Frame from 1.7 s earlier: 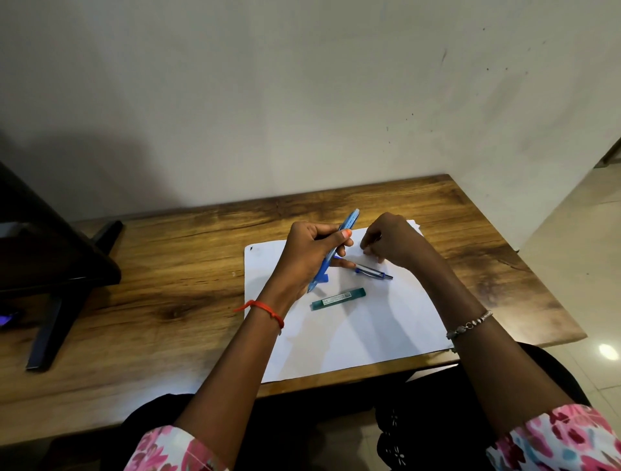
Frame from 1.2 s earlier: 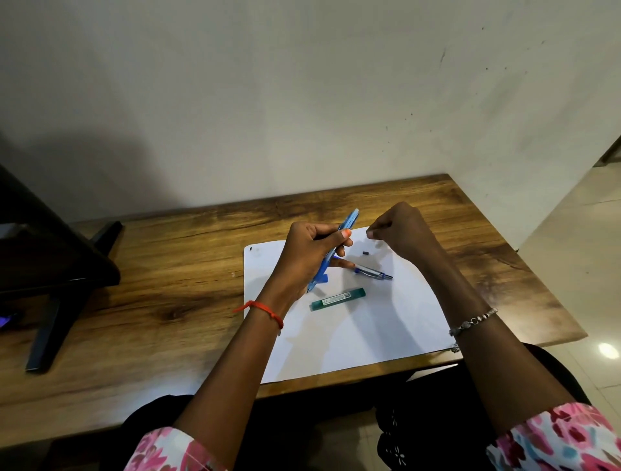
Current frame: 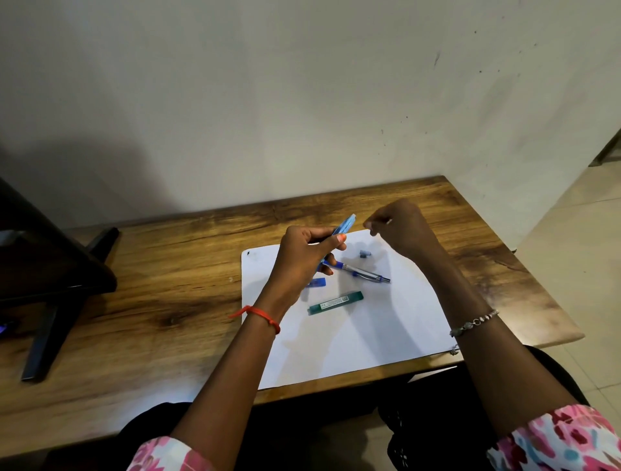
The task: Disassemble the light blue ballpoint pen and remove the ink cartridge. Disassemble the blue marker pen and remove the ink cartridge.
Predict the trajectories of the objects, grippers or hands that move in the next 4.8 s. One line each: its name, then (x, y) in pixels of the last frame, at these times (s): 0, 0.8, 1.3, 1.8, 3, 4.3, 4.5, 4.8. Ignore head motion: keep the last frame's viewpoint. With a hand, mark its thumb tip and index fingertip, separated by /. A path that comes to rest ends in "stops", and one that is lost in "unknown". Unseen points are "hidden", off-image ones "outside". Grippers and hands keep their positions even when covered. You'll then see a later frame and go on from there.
light blue mechanical pencil: (336, 241) (358, 234) (364, 243) (364, 246) (373, 244) stops
blue pencil lead case: (311, 284) (311, 284) (311, 284) (311, 284) (322, 253) (334, 252) stops
small blue lead case cap: (321, 282) (321, 282) (321, 282) (321, 282) (331, 247) (364, 233) hidden hidden
left hand: (341, 235)/(341, 231) (344, 239)/(329, 228) (315, 226)/(302, 219) (314, 232)/(306, 223) (322, 260)/(316, 253) (333, 243)/(343, 248) (331, 241)/(337, 248) (332, 244)/(337, 246)
right hand: (370, 222)/(365, 225) (360, 241)/(353, 229) (390, 250)/(389, 237) (388, 251)/(387, 238) (357, 226)/(357, 232) (358, 229)/(350, 232) (349, 235)/(341, 238) (348, 245)/(339, 248)

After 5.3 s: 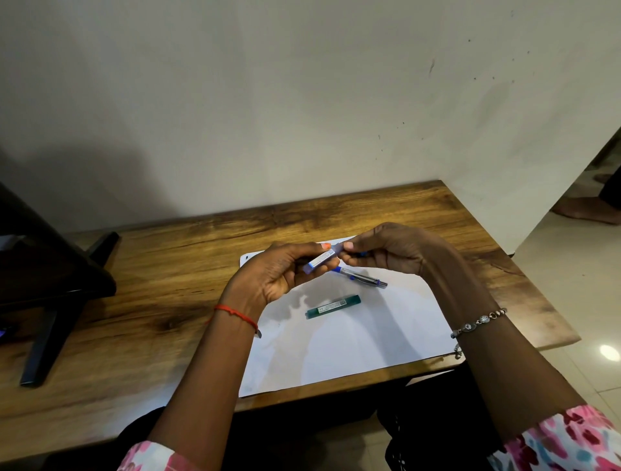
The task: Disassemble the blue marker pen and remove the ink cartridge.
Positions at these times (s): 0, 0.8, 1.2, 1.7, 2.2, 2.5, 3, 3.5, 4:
thin pencil lead: hidden hidden (346, 228) (346, 224) (353, 206) (346, 227) hidden hidden hidden
left hand: (328, 247)/(333, 252) (329, 248)/(339, 252) (330, 248)/(341, 252) (331, 242)/(343, 246) (330, 242)/(342, 244) (329, 241)/(339, 246) (333, 250)/(338, 257) (335, 257)/(341, 263) (333, 257)/(341, 254)
right hand: (348, 250)/(339, 252) (346, 229)/(348, 234) (344, 219)/(351, 229) (344, 218)/(349, 228) (346, 213)/(348, 226) (344, 228)/(342, 234) (350, 260)/(343, 262) (350, 261)/(343, 265) (349, 241)/(350, 245)

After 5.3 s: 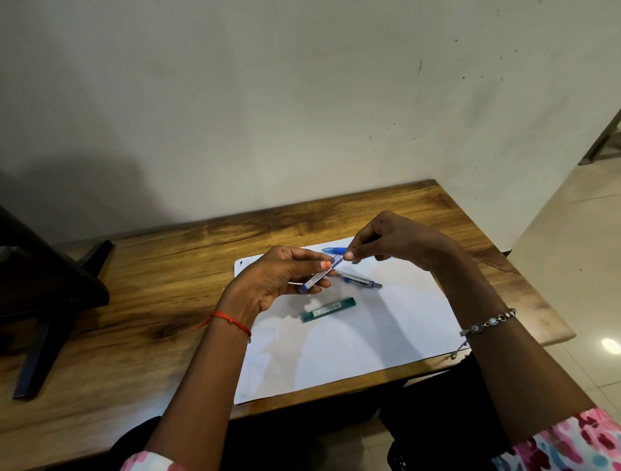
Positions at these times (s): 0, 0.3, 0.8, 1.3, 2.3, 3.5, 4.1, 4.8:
blue pencil lead case: (320, 275) (321, 275) (321, 274) (323, 260) (316, 256) (320, 257) (319, 263) (308, 284)
small blue lead case cap: hidden hidden hidden hidden hidden (335, 237) (334, 248) (323, 276)
thin pencil lead: hidden hidden (347, 248) (357, 223) (373, 209) hidden hidden hidden
left hand: (328, 266)/(335, 262) (328, 267)/(335, 262) (329, 265)/(335, 262) (326, 251)/(337, 245) (319, 243)/(329, 238) (326, 250)/(332, 242) (324, 256)/(331, 248) (309, 244)/(313, 239)
right hand: (344, 257)/(346, 260) (344, 254)/(345, 257) (352, 241)/(350, 249) (360, 214)/(359, 226) (375, 212)/(365, 219) (338, 239)/(331, 227) (337, 249)/(333, 239) (327, 279)/(328, 272)

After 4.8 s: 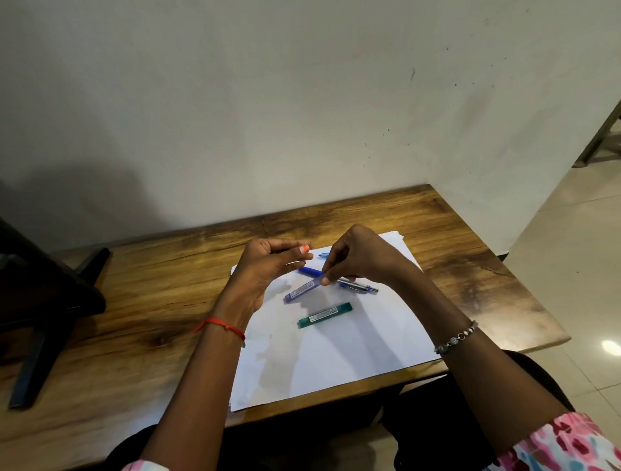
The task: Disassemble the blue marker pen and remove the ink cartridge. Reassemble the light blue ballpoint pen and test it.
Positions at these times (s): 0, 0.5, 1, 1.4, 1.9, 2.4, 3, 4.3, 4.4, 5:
light blue mechanical pencil: (326, 255) (326, 255) (326, 255) (367, 253) (342, 211) (330, 219) (333, 225) (320, 230) (322, 231) (330, 230)
thin pencil lead: hidden (330, 244) (354, 219) (374, 198) (399, 172) (375, 163) (363, 172) hidden hidden hidden
small dark eraser plug: (351, 267) (351, 267) (351, 267) (351, 267) (351, 267) (351, 267) (351, 267) (356, 270) (356, 270) (352, 192)
left hand: (305, 249)/(309, 244) (322, 255)/(325, 248) (333, 249)/(340, 245) (334, 249)/(341, 247) (312, 234)/(321, 221) (316, 246)/(325, 234) (320, 247)/(329, 234) (317, 247)/(321, 233) (318, 248)/(322, 233) (321, 250)/(327, 238)
right hand: (323, 284)/(324, 277) (333, 240)/(331, 244) (400, 199)/(394, 200) (400, 198)/(395, 197) (394, 175)/(395, 170) (368, 164)/(371, 158) (353, 176)/(358, 168) (355, 264)/(346, 259) (354, 265)/(346, 260) (355, 193)/(354, 181)

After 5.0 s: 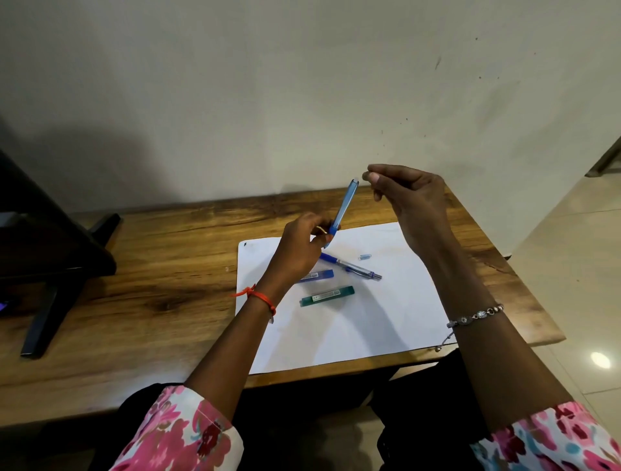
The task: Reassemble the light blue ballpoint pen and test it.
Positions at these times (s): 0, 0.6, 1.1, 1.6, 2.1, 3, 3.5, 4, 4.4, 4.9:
small dark eraser plug: (366, 177) (361, 181) (362, 185) (359, 180) (357, 176) (341, 157) (358, 173) hidden hidden hidden
translucent light blue pencil cap: (365, 256) (365, 256) (365, 256) (365, 256) (365, 256) (366, 222) (380, 168) (374, 175) (373, 180) (408, 171)
left hand: (328, 233)/(335, 222) (326, 235)/(336, 226) (322, 237)/(331, 228) (321, 236)/(329, 227) (325, 233)/(333, 224) (325, 227)/(344, 227) (338, 219)/(351, 220) (341, 221)/(353, 223) stops
right hand: (369, 178)/(369, 166) (366, 183)/(363, 173) (368, 186)/(363, 172) (368, 188)/(364, 173) (370, 197)/(364, 181) (365, 225)/(367, 225) (381, 177)/(376, 163) (378, 175)/(369, 165) (374, 180)/(364, 168) (368, 180)/(355, 177)

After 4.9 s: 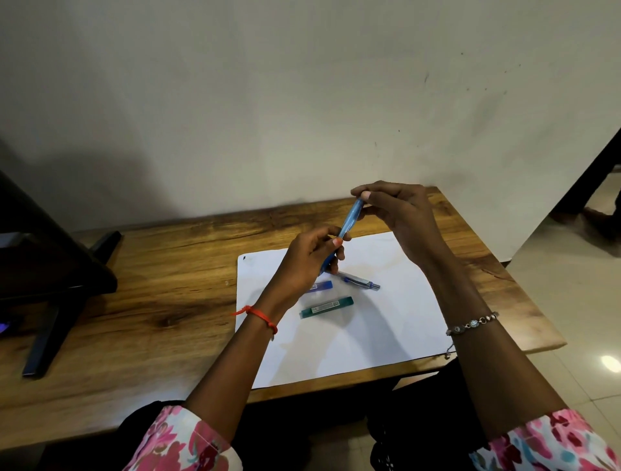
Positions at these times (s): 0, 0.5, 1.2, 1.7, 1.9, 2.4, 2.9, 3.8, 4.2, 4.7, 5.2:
light blue mechanical pencil: (343, 231) (400, 214) (407, 212) stops
translucent light blue pencil cap: (397, 187) (434, 176) (441, 171) (436, 166) (435, 169) (437, 169) (434, 164) (436, 170) stops
left hand: (339, 234)/(352, 238) (339, 253)/(352, 258) (355, 268)/(367, 269) (362, 270)/(374, 272) (362, 270)/(373, 270) (364, 269)/(374, 269) stops
right hand: (363, 193)/(350, 190) (432, 165)/(416, 199) (434, 164)/(420, 195) (430, 161)/(417, 192) (429, 161)/(418, 192) (431, 161)/(419, 191) (431, 155)/(416, 190) (432, 164)/(418, 192) stops

